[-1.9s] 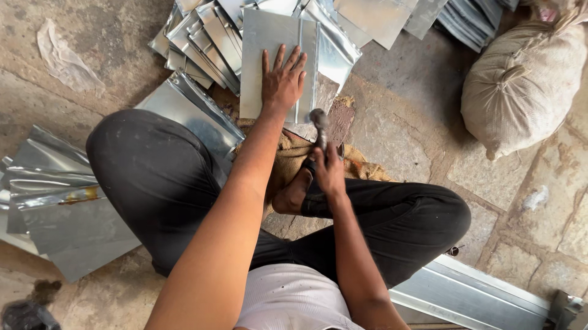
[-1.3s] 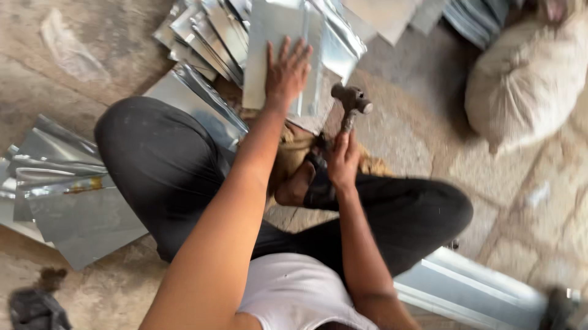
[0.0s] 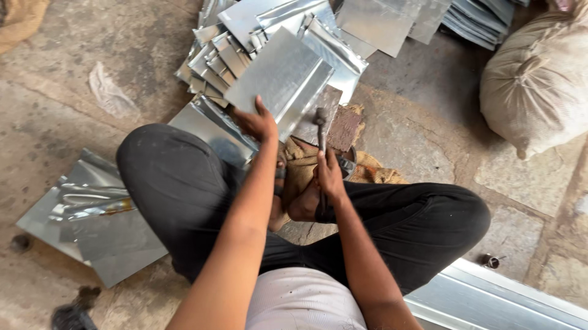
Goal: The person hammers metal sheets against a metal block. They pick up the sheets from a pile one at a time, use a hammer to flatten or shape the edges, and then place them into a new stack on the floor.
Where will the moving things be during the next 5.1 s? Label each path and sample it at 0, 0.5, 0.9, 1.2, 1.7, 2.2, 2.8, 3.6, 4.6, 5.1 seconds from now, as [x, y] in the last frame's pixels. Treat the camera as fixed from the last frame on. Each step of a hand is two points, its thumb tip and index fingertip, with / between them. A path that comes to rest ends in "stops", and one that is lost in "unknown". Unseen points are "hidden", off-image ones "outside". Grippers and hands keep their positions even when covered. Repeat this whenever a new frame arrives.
hammer: [322, 133] [348, 128] [313, 121] [312, 128] [335, 112] [326, 117] [354, 99] [347, 101] [354, 121] [345, 125]
creased metal sheet with black logo: [278, 82] [291, 71] [294, 69] [292, 75] [292, 75] [292, 81] [279, 81] [276, 96] [305, 94] [299, 81]
left hand: [259, 97]/[235, 106] [269, 83]/[243, 88] [267, 81]/[243, 87] [266, 84]/[245, 90] [266, 86]/[240, 89] [266, 89]/[243, 94] [254, 92]/[229, 94] [251, 109]/[227, 109] [303, 120]/[299, 89] [292, 87]/[266, 69]
right hand: [321, 154]/[322, 149] [347, 157]/[331, 163] [320, 146]/[320, 158] [316, 149]/[318, 153] [336, 138]/[327, 150] [329, 136]/[330, 142] [348, 124]/[340, 129] [350, 117]/[343, 132] [350, 138]/[340, 148] [345, 141]/[335, 151]

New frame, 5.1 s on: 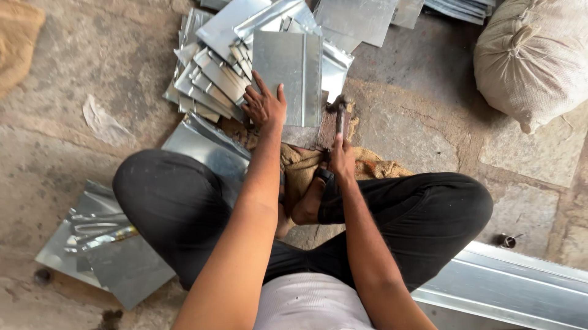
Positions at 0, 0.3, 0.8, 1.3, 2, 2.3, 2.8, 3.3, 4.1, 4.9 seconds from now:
hammer: [340, 117] [396, 105] [337, 108] [385, 128] [336, 135] [433, 102] [342, 102] [316, 126] [368, 121] [432, 135]
creased metal sheet with black logo: [287, 79] [296, 83] [295, 79] [300, 78] [298, 78] [300, 79] [296, 75] [295, 77] stops
left hand: [280, 86]/[251, 71] [283, 85]/[262, 69] [276, 79]/[258, 65] [278, 83]/[260, 70] [279, 81]/[262, 68] [277, 80]/[260, 67] [282, 80]/[258, 67] [280, 74]/[256, 61] [278, 81]/[254, 68] [282, 83]/[262, 71]
right hand: [341, 134]/[333, 145] [371, 124]/[359, 139] [338, 148]/[334, 163] [346, 147]/[351, 150] [331, 158]/[331, 168] [401, 153]/[391, 171] [345, 147]/[341, 166] [330, 158]/[328, 172] [361, 167]/[346, 173] [379, 155]/[365, 152]

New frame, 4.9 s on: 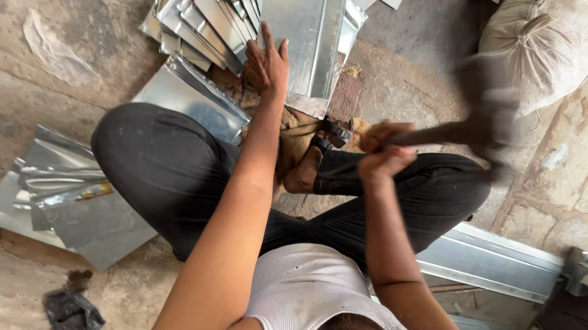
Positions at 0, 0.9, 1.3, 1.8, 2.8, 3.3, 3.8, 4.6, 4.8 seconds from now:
hammer: [455, 131] [351, 66] [318, 91] [326, 99] [335, 106] [357, 110] [355, 106] [368, 85] [511, 110]
creased metal sheet with black logo: [301, 41] [295, 38] [300, 37] [302, 44] [299, 40] [270, 60] [282, 68] [279, 70] [281, 64]
left hand: [283, 41]/[262, 22] [281, 39]/[257, 19] [280, 35]/[257, 16] [283, 38]/[263, 19] [281, 47]/[263, 26] [274, 58]/[269, 27] [297, 68]/[294, 40] [297, 59]/[295, 31] [296, 59]/[294, 32]
right hand: [396, 143]/[378, 138] [356, 120]/[344, 136] [329, 123]/[328, 139] [334, 132]/[327, 142] [340, 140]/[330, 153] [339, 131]/[338, 144] [341, 134]/[334, 143] [360, 123]/[353, 130] [470, 138]/[438, 132]

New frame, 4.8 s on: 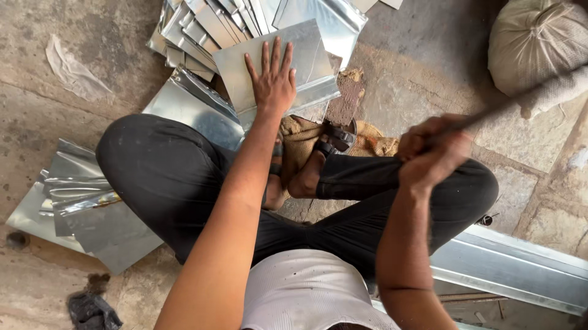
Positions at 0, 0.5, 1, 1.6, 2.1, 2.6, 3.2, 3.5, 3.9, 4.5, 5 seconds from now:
hammer: [501, 108] [407, 57] [343, 82] [380, 67] [342, 80] [348, 82] [354, 78] [342, 89] [378, 84] [355, 75] [330, 92]
left hand: [291, 67]/[287, 41] [290, 65]/[285, 39] [290, 60]/[286, 32] [289, 61]/[284, 34] [290, 60]/[284, 33] [293, 65]/[285, 37] [292, 60]/[284, 34] [289, 63]/[282, 37] [290, 63]/[281, 37] [290, 58]/[278, 30] [288, 62]/[278, 38]
right hand: [460, 140]/[429, 134] [388, 119]/[372, 131] [348, 126]/[338, 142] [372, 121]/[361, 131] [350, 115]/[344, 127] [350, 114]/[345, 129] [360, 110]/[352, 123] [350, 116]/[344, 128] [362, 121]/[353, 132] [357, 109]/[352, 125] [334, 123]/[333, 136]

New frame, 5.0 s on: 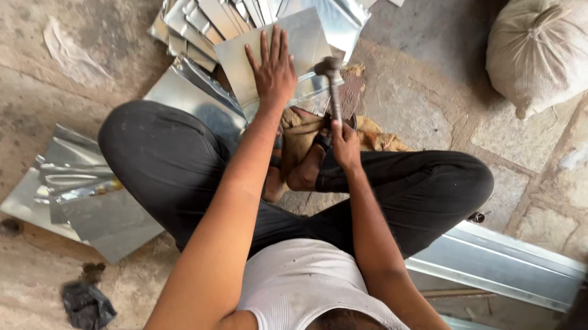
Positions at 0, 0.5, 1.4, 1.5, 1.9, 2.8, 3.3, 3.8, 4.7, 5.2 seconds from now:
hammer: [333, 90] [369, 103] [365, 98] [368, 93] [384, 72] [487, 96] [388, 31] [322, 64] [383, 28] [333, 52]
creased metal sheet with black logo: [278, 62] [285, 71] [298, 70] [295, 67] [297, 90] [305, 85] [308, 86] [303, 86] [305, 79] [306, 85]
left hand: [291, 59]/[283, 35] [311, 109]/[298, 66] [291, 72]/[275, 40] [295, 73]/[290, 41] [299, 109]/[294, 70] [319, 118]/[291, 61] stops
right hand: [335, 121]/[334, 134] [348, 123]/[346, 127] [356, 115]/[346, 129] [357, 115]/[348, 128] [362, 106]/[355, 114] [431, 126]/[405, 115] [375, 92]/[365, 104] [343, 95]/[347, 106] [355, 79]/[350, 89] [349, 80]/[346, 95]

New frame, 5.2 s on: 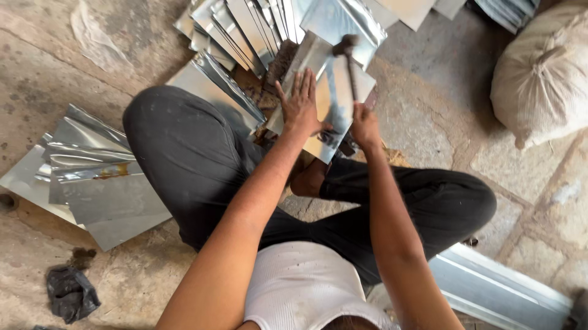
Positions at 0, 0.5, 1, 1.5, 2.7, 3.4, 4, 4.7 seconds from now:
hammer: [351, 69] [375, 53] [373, 66] [352, 75] [390, 63] [359, 80] [380, 107] [383, 102]
creased metal sheet with black logo: [322, 97] [321, 95] [324, 99] [324, 97] [325, 100] [323, 104] [304, 64] [306, 80]
left hand: [330, 130]/[310, 71] [332, 132]/[315, 71] [331, 130]/[313, 70] [328, 132]/[311, 74] [306, 136]/[318, 109] [312, 132]/[315, 111] [349, 105]/[329, 101] [322, 92]/[306, 74]
right hand: [364, 97]/[358, 111] [376, 100]/[366, 115] [362, 104]/[356, 115] [356, 106]/[354, 111] [375, 120]/[364, 131] [366, 113]/[360, 124] [384, 122]/[364, 136] [376, 124]/[364, 136]

